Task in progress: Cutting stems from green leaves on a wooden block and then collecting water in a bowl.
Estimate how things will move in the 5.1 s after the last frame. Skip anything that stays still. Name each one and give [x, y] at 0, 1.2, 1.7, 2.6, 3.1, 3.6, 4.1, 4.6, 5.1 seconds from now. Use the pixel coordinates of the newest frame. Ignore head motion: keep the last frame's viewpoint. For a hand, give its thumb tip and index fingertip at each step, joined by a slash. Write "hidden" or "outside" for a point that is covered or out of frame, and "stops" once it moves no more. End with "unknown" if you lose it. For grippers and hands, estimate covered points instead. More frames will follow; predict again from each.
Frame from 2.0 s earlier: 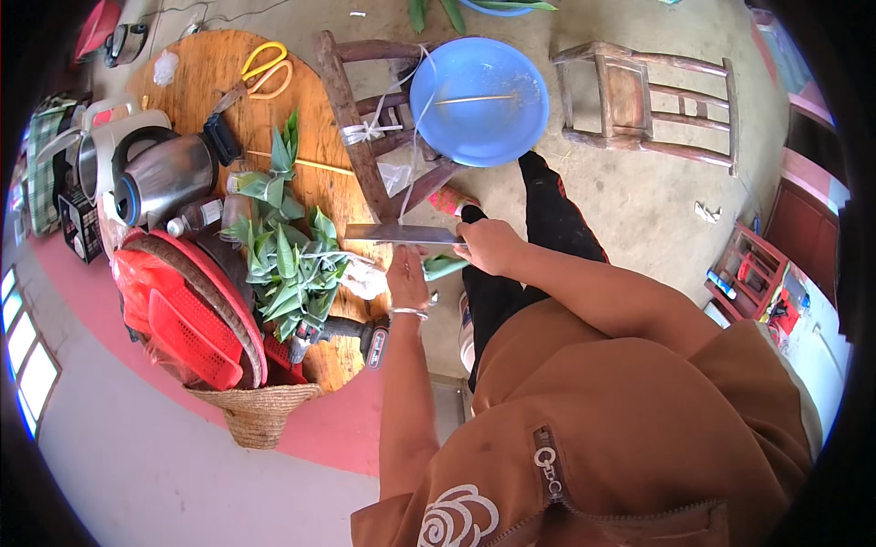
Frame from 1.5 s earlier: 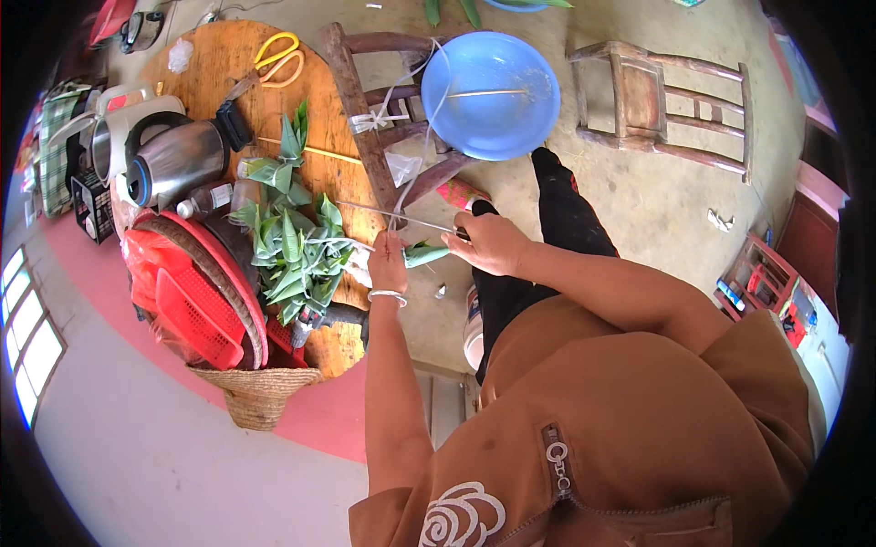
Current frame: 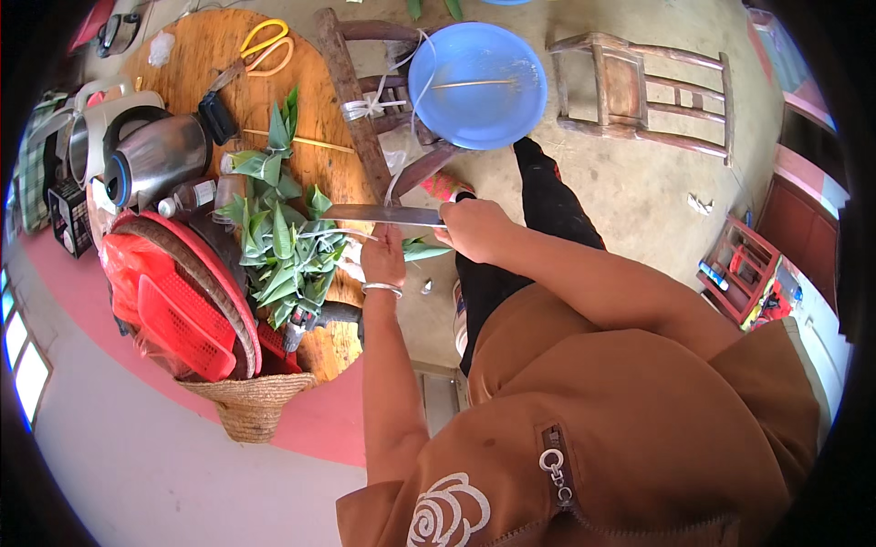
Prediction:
steel cleaver: [393, 215] [402, 210] [403, 221] [410, 224] [397, 224] [413, 230] [413, 225] stops
green leaf-wrapped dumpling: [418, 250] [427, 266] [426, 259] [422, 249] [421, 248] [423, 253] [424, 250] [435, 260] [458, 268]
left hand: [394, 225]/[396, 228] [392, 242]/[399, 252] [391, 230]/[397, 243] [385, 222]/[401, 234] [385, 224]/[397, 232] [389, 230]/[397, 225] [386, 227]/[399, 232] [405, 233]/[409, 232] [425, 243]/[426, 248]
right hand: [439, 232]/[456, 224] [453, 234]/[469, 227] [461, 236]/[479, 228] [464, 241]/[478, 229] [453, 238]/[465, 225] [460, 244]/[474, 228] [459, 243]/[477, 234] [461, 242]/[477, 233] [464, 232]/[485, 223]

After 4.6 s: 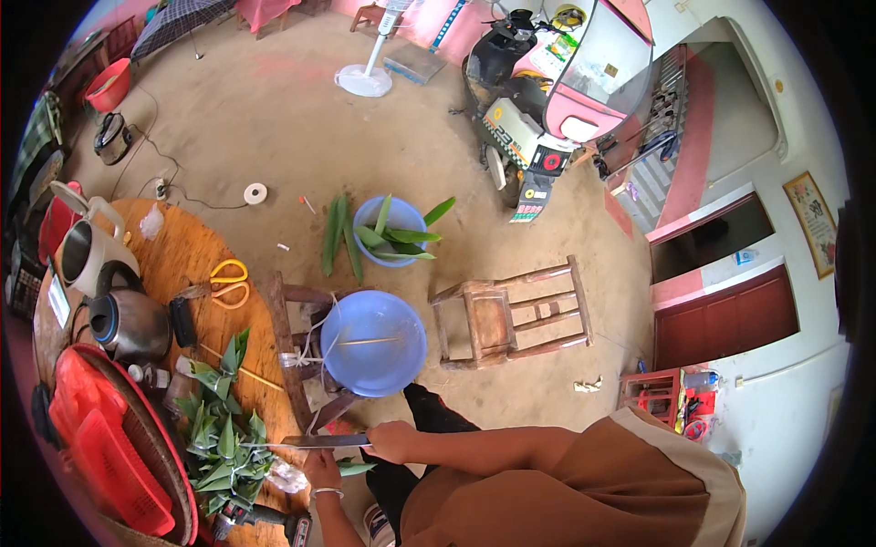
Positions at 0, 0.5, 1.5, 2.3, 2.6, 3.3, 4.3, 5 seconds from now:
steel cleaver: [330, 440] [329, 437] [323, 443] [324, 443] [323, 438] [317, 447] [400, 431] [498, 445]
green leaf-wrapped dumpling: [350, 468] [369, 475] [344, 463] [339, 456] [339, 452] [360, 474] [376, 521] [526, 497]
white plastic string: [326, 406] [326, 411] [326, 422] [323, 413] [328, 410] [324, 429] [373, 487] [486, 463]
left hand: [325, 448]/[328, 448] [341, 457]/[342, 462] [309, 445]/[313, 449] [310, 444]/[315, 447] [311, 441]/[316, 446] [331, 461]/[334, 470] [345, 503]/[355, 507] [512, 483]/[505, 490]
right hand: [367, 450]/[378, 444] [369, 444]/[383, 438] [362, 451]/[374, 444] [361, 448]/[374, 443] [361, 445]/[375, 441] [351, 450]/[364, 440] [456, 437]/[460, 430] [529, 419]/[526, 404]

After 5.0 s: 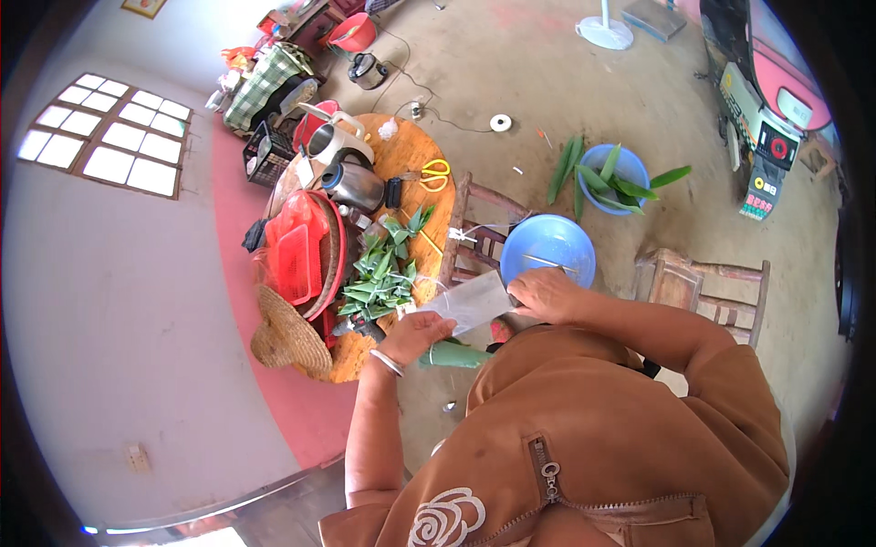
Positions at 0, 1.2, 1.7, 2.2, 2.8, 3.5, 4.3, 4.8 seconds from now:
steel cleaver: [474, 301] [451, 302] [461, 271] [581, 194] [493, 259] [530, 260] [415, 271] [323, 387]
green leaf-wrapped dumpling: [454, 356] [489, 326] [498, 329] [471, 355] [496, 311] [352, 252] hidden hidden
white plastic string: [443, 291] [443, 306] [448, 275] [476, 282] [462, 256] hidden hidden hidden
left hand: [450, 325]/[447, 334] [466, 304]/[469, 269] [472, 290]/[481, 307] [467, 313]/[468, 335] [479, 276]/[489, 287] [353, 257]/[354, 257] [450, 336]/[456, 320] [363, 394]/[364, 393]
right hand: [519, 312]/[522, 295] [513, 312]/[514, 295] [512, 271]/[520, 252] [606, 227]/[613, 228] [494, 268]/[496, 284] [542, 270]/[544, 283] [439, 302]/[448, 298] [370, 409]/[377, 394]

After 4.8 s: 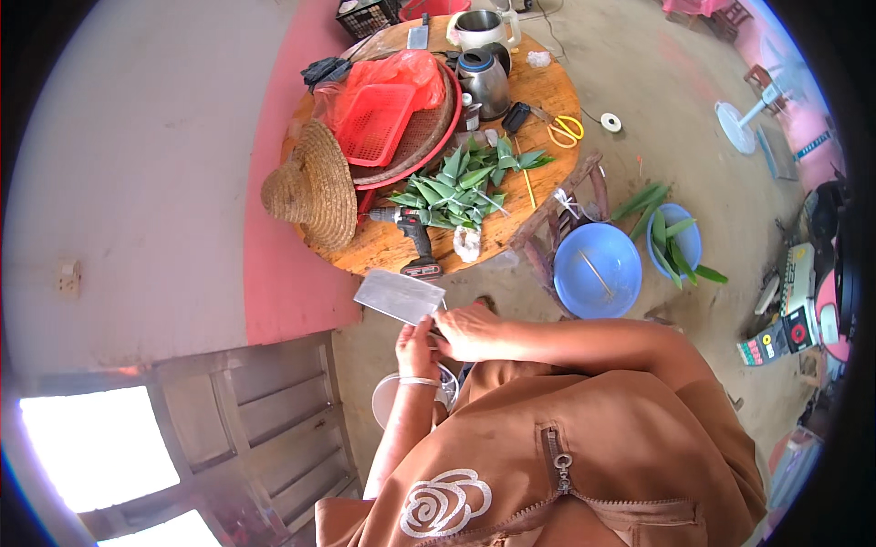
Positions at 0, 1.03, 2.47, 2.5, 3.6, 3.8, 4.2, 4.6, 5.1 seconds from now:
steel cleaver: [405, 298] [357, 231] [383, 239] stops
large blue plastic basin: [597, 271] [597, 271] [573, 291] [573, 296] [644, 411] [644, 462] [638, 476] [679, 417] [595, 404]
wooden chopstick: [595, 272] [595, 272] [595, 272] [595, 272] [595, 272] outside outside outside outside
left hand: [424, 320]/[425, 320] [349, 250]/[345, 242] [588, 322]/[583, 324] [586, 327]/[581, 328] [635, 472]/[642, 460] [637, 520]/[645, 507] [637, 528]/[640, 520] [667, 489]/[668, 483] [598, 501]/[598, 499]
right hand: [438, 346]/[450, 330] [545, 374]/[549, 378] [635, 328]/[631, 326] [635, 337]/[630, 335] [654, 526]/[656, 522] [640, 532]/[644, 532] outside outside outside

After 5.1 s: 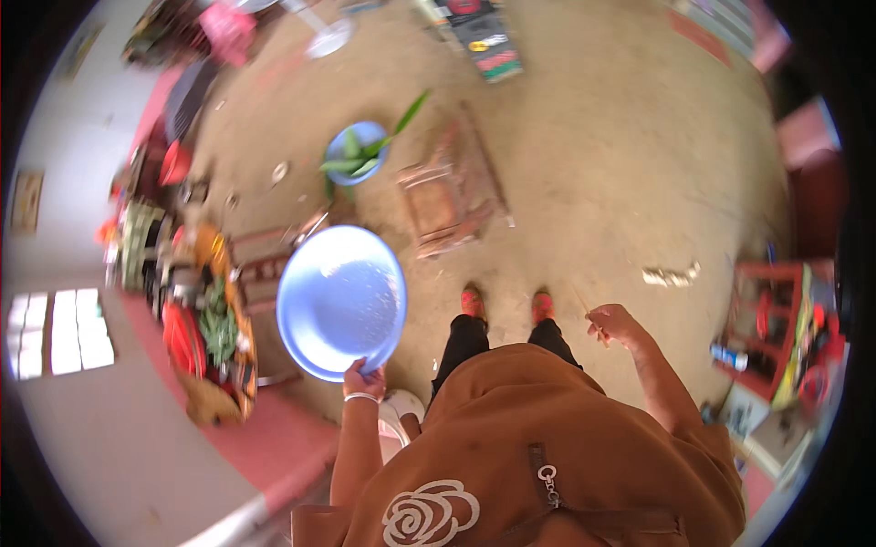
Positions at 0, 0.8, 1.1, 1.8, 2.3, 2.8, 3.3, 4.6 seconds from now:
large blue plastic basin: [341, 304] [328, 438] [331, 445] [305, 427] [340, 480] [357, 537] [481, 518] [714, 194]
wooden chopstick: [583, 306] [255, 360] [206, 331] [194, 334] hidden hidden hidden hidden
left hand: [362, 357]/[364, 355] [357, 456]/[362, 448] [356, 455]/[362, 449] [318, 426]/[326, 424] [374, 496]/[389, 489] [574, 347]/[570, 337] [521, 425]/[518, 394] [560, 165]/[556, 164]
right hand: [585, 315]/[584, 321] [297, 342]/[305, 343] [227, 323]/[232, 322] [242, 360]/[257, 355] [291, 452]/[300, 446] [332, 513]/[336, 508] [446, 508]/[448, 503] [720, 235]/[713, 235]

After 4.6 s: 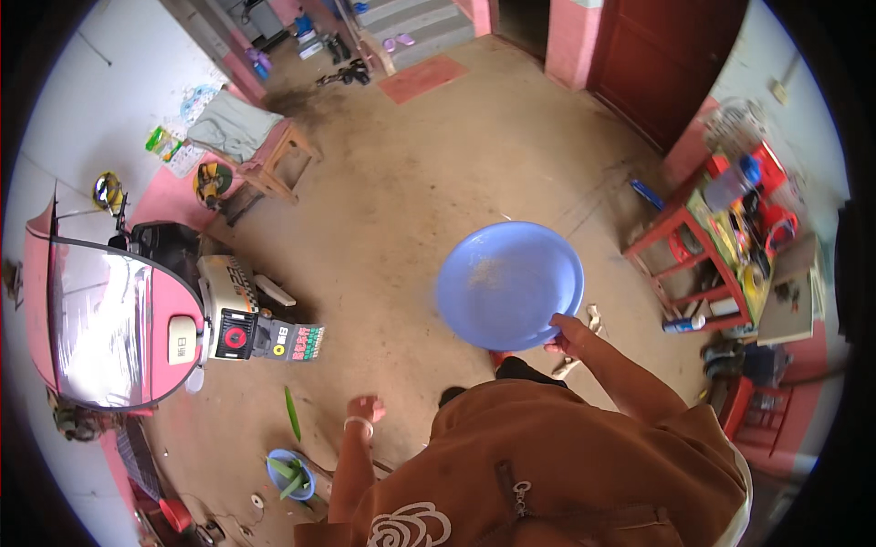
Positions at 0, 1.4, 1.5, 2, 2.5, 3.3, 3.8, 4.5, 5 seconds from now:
large blue plastic basin: [509, 286] [350, 58] [342, 55] [307, 39] [260, 45] [231, 75] [220, 86] [205, 101] [185, 99]
left hand: [378, 406]/[377, 404] [309, 147]/[313, 151] [302, 139]/[306, 141] [284, 69]/[286, 75] [263, 57]/[265, 57] [230, 78]/[235, 80] [226, 82]/[230, 81] [209, 99]/[211, 98] [189, 97]/[193, 95]
right hand: [546, 317]/[541, 320] [371, 53]/[373, 61] [362, 50]/[364, 57] [320, 35]/[321, 42] [271, 34]/[274, 40] [293, 42]/[299, 43] [259, 43]/[264, 42] [221, 71]/[224, 70] [206, 83]/[208, 84]

